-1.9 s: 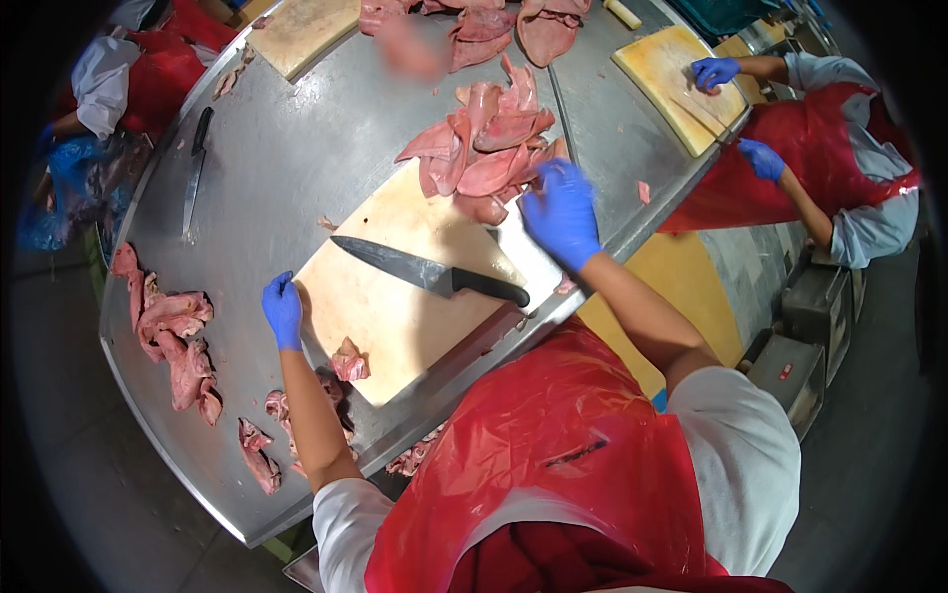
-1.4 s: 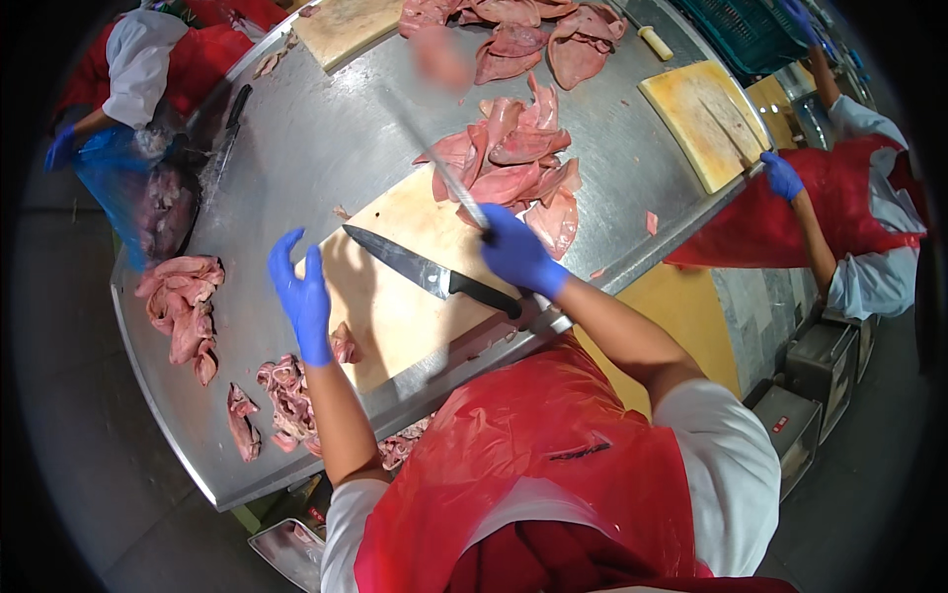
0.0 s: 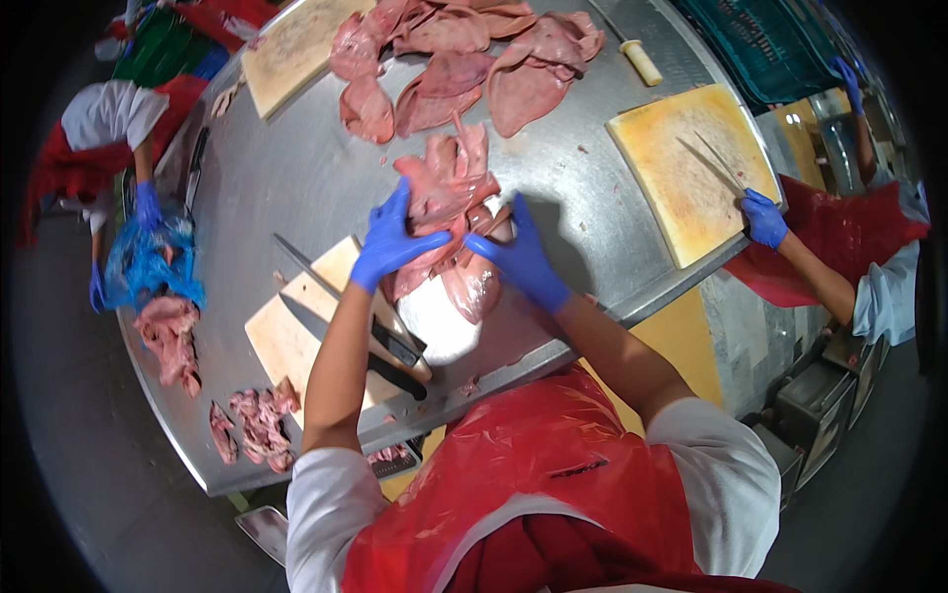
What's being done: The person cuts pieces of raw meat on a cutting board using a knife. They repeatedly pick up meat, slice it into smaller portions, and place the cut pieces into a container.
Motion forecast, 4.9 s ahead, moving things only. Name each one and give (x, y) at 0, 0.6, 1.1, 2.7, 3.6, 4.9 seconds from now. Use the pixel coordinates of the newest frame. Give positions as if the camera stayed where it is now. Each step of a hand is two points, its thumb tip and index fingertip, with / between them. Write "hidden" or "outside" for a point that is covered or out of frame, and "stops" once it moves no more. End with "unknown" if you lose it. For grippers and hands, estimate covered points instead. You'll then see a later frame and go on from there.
bunch of flat pink meat slices: (449, 215) (514, 170) hidden hidden hidden hidden
small pink meat slice: hidden (414, 259) hidden (427, 174) (542, 179) hidden
thin pink meat slice: hidden (438, 165) hidden (484, 149) (523, 158) hidden
left hand: (436, 232)/(408, 185) (511, 173)/(500, 147) unknown
right hand: (472, 243)/(508, 192) (504, 163)/(526, 127) unknown

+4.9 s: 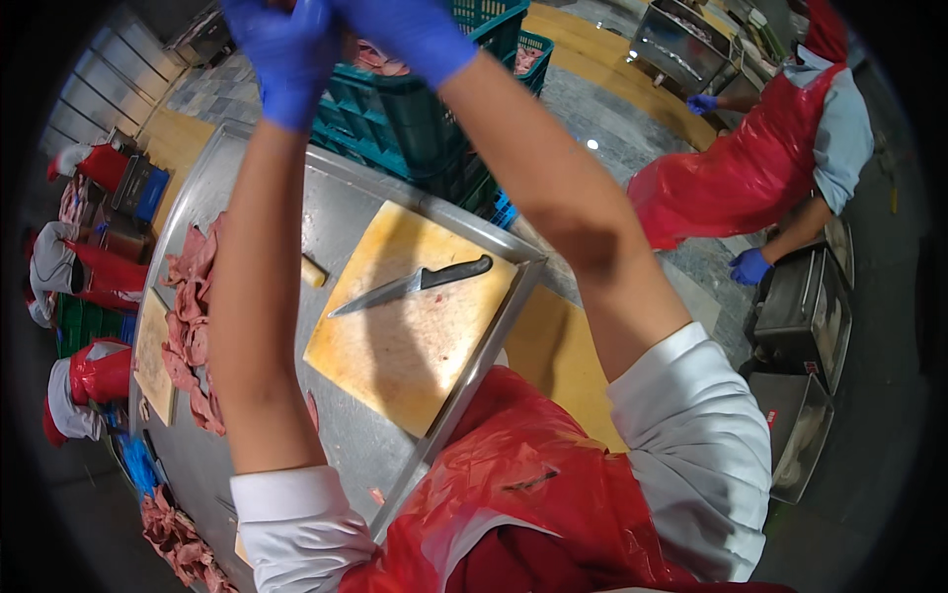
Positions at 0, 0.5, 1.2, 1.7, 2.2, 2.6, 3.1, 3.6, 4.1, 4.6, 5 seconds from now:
large black-handled chef's knife: (278, 543) (278, 543) (278, 543) (278, 543) (278, 543) (277, 545) (312, 567) (314, 528) outside outside outside
black-handled honing steel: (260, 520) (260, 520) (260, 520) (260, 520) (260, 520) (260, 520) (260, 520) (252, 582) outside outside outside
left hand: outside (405, 58)/(384, 50) (472, 495)/(467, 490) (480, 559)/(477, 555) (388, 588)/(382, 583) outside (308, 557)/(289, 542) outside outside outside outside
right hand: outside (428, 29)/(439, 34) (398, 461)/(400, 455) (378, 541)/(382, 537) (311, 561)/(304, 554) (299, 547)/(273, 532) (336, 574)/(342, 578) (344, 535)/(354, 536) outside outside/(277, 581) outside/(293, 592)

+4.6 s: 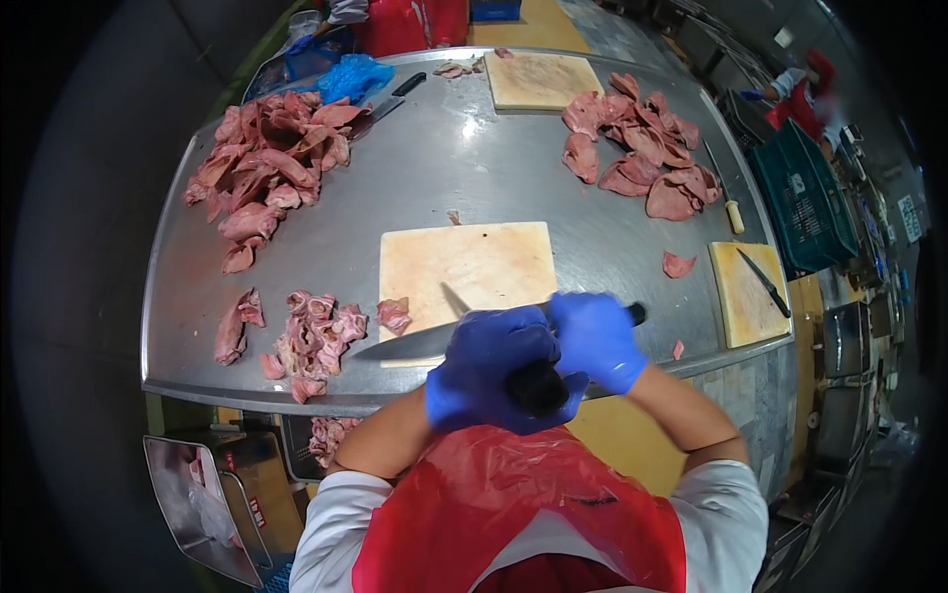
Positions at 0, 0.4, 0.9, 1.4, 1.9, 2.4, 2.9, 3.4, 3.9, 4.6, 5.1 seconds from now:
large black-handled chef's knife: (452, 339) (500, 328) (470, 343) (686, 327) (533, 294) (440, 303) (440, 303) (440, 303) (440, 303) (440, 303) (510, 275)
black-handled honing steel: (511, 363) (505, 335) (443, 396) (608, 307) (631, 295) stops
bunch of fatty meat trimmings: (314, 341) (314, 341) (314, 341) (314, 341) (314, 341) (326, 336) (292, 414) (304, 436) (304, 436) hidden hidden
long pink meat piece: (235, 326) (235, 326) (235, 326) (235, 326) (235, 326) (235, 326) (235, 326) (235, 326) (235, 326) (228, 392) (393, 279)
left hand: (573, 382)/(548, 364) (560, 423)/(551, 404) (495, 414)/(482, 398) (607, 385)/(612, 381) (379, 333)/(373, 321) (308, 345)/(294, 319) (282, 423)/(268, 423) (232, 404)/(226, 406) (294, 449)/(287, 446) (210, 391)/(217, 382) (399, 285)/(405, 270)
right hand: (520, 350)/(562, 321) (547, 345)/(567, 352) (489, 373)/(520, 343) (695, 342)/(677, 372) (549, 300)/(553, 319) (402, 346)/(363, 294) (316, 424)/(282, 403) (279, 321)/(268, 296) (290, 443)/(279, 437) (285, 445)/(287, 438) (513, 335)/(520, 308)

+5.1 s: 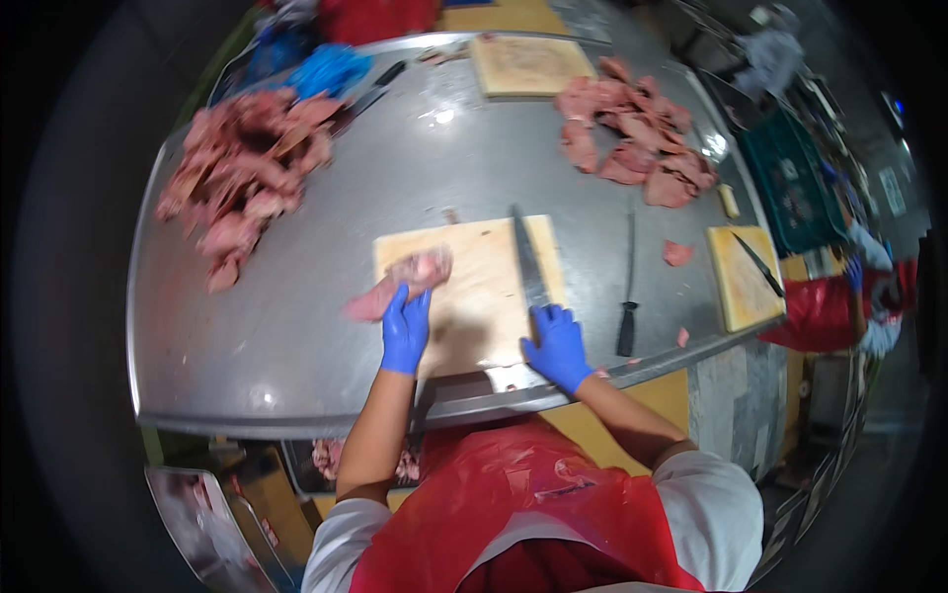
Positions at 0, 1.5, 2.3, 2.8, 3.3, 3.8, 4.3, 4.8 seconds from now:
large black-handled chef's knife: (533, 282) (481, 278) (551, 247) (517, 210) (456, 283) (451, 285) (568, 328) (642, 320)
long pink meat piece: (403, 283) (478, 278) (446, 201) stops
pale fatty meat chunk: hidden (497, 268) (573, 226) (587, 216) (587, 216) (587, 216) (587, 216) (594, 202)
small pink meat piece: hidden hidden hidden (315, 217) (442, 270) (441, 283) (645, 220) (645, 220)
left hand: (411, 290)/(414, 273) (471, 308)/(465, 301) (408, 255)/(411, 244) (311, 232)/(314, 216) (441, 307)/(433, 289) (432, 304)/(427, 296) (560, 235)/(552, 219) (590, 215)/(582, 195)
right hand: (529, 339)/(536, 312) (506, 316)/(504, 310) (558, 274)/(559, 283) (520, 240)/(530, 246) (490, 331)/(493, 319) (478, 321)/(476, 312) (568, 352)/(574, 356) (630, 357)/(628, 363)

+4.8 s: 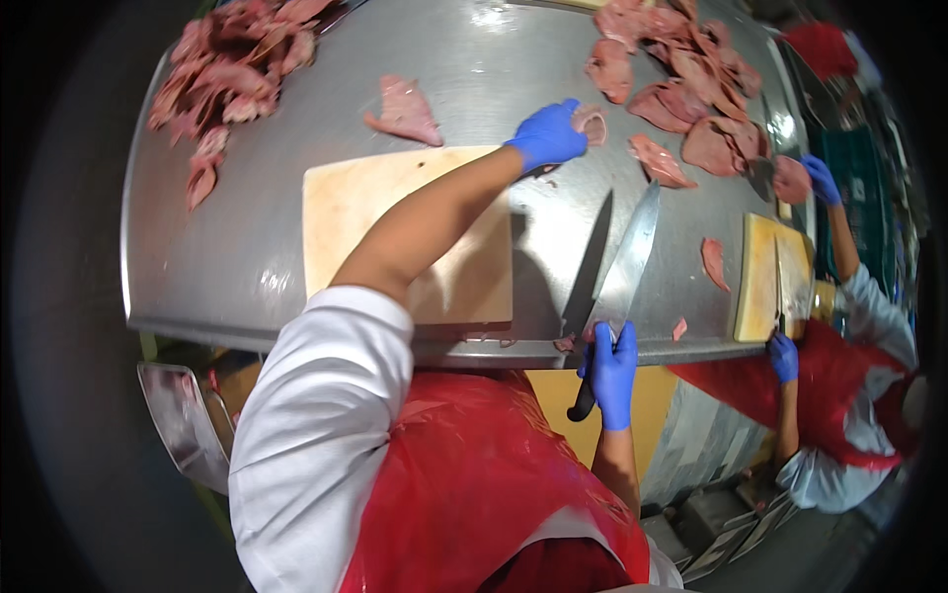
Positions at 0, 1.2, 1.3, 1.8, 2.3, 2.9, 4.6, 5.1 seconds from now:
large black-handled chef's knife: (615, 296) (433, 212) (435, 223) (434, 223) (504, 226) (556, 195) (484, 224) (473, 247)
pale fatty meat chunk: (588, 126) (279, 297) (279, 297) (279, 297) hidden hidden hidden hidden
heap of untrimmed meat pieces: (234, 71) (229, 62) (234, 64) (223, 83) (216, 113) stops
broad pink meat piece: hidden hidden hidden hidden (284, 111) (447, 241) (482, 221) (481, 159)
brownish meat piece: hidden (242, 49) (242, 49) (269, 95) (290, 192) stops
left hand: (583, 140)/(579, 114) (236, 21)/(231, 19) (235, 20)/(237, 15) (249, 73)/(264, 65) (295, 120)/(284, 82) (390, 232)/(400, 228) (471, 256)/(467, 247) (463, 171)/(456, 159)
right hand: (599, 329)/(597, 333) (438, 246)/(457, 256) (439, 254)/(458, 260) (440, 252)/(455, 256) (493, 243)/(501, 263) (542, 214)/(541, 219) (504, 289)/(509, 282) (476, 273)/(484, 268)

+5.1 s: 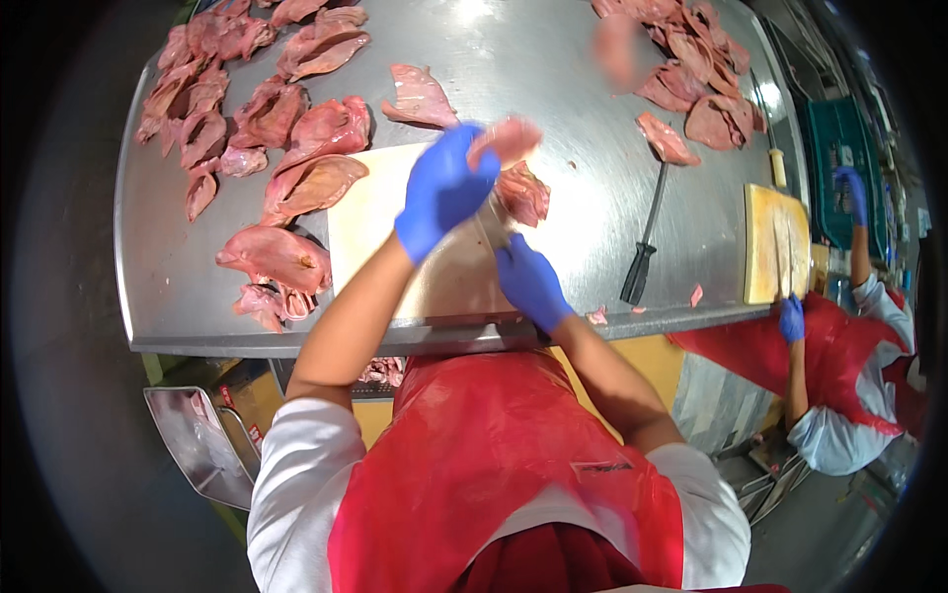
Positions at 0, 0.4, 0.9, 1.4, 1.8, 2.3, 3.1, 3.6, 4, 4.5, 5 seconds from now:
large black-handled chef's knife: (496, 230) (624, 223) (524, 209) (573, 216) (595, 233) (487, 184) (582, 274) (589, 223) (503, 188) (471, 188) (426, 205)
broad pink meat piece: (504, 142) (547, 74) stops
gristly meat chunk: (523, 194) (510, 237) (421, 283) stops
reddish meat piece: (327, 129) (327, 129) (328, 124) (453, 114) (490, 213) (493, 198) (497, 101) (615, 67) hidden hidden hidden
round fatty meat chunk: hidden hidden hidden hidden hidden hidden (496, 180) (496, 180) (468, 179) (505, 177) (505, 177)
brownish meat piece: (314, 187) (314, 187) (314, 187) (314, 187) (314, 187) (314, 187) (314, 187) (346, 141) (339, 125) (385, 206) (404, 199)
left hand: (495, 153)/(485, 142) (523, 225)/(510, 217) (325, 143)/(328, 133) (424, 112)/(421, 103) (448, 198)/(427, 181) (459, 210)/(452, 200) (483, 107)/(465, 100) (444, 125)/(436, 109) (336, 146)/(326, 132) (398, 236)/(396, 240) (388, 210)/(381, 208)
right hand: (502, 255)/(509, 250) (616, 246)/(617, 248) (520, 235)/(523, 242) (568, 233)/(569, 238) (589, 256)/(588, 257) (520, 234)/(527, 223) (590, 310)/(599, 308) (584, 255)/(585, 258) (492, 214)/(492, 212) (475, 217)/(482, 218) (467, 240)/(470, 230)

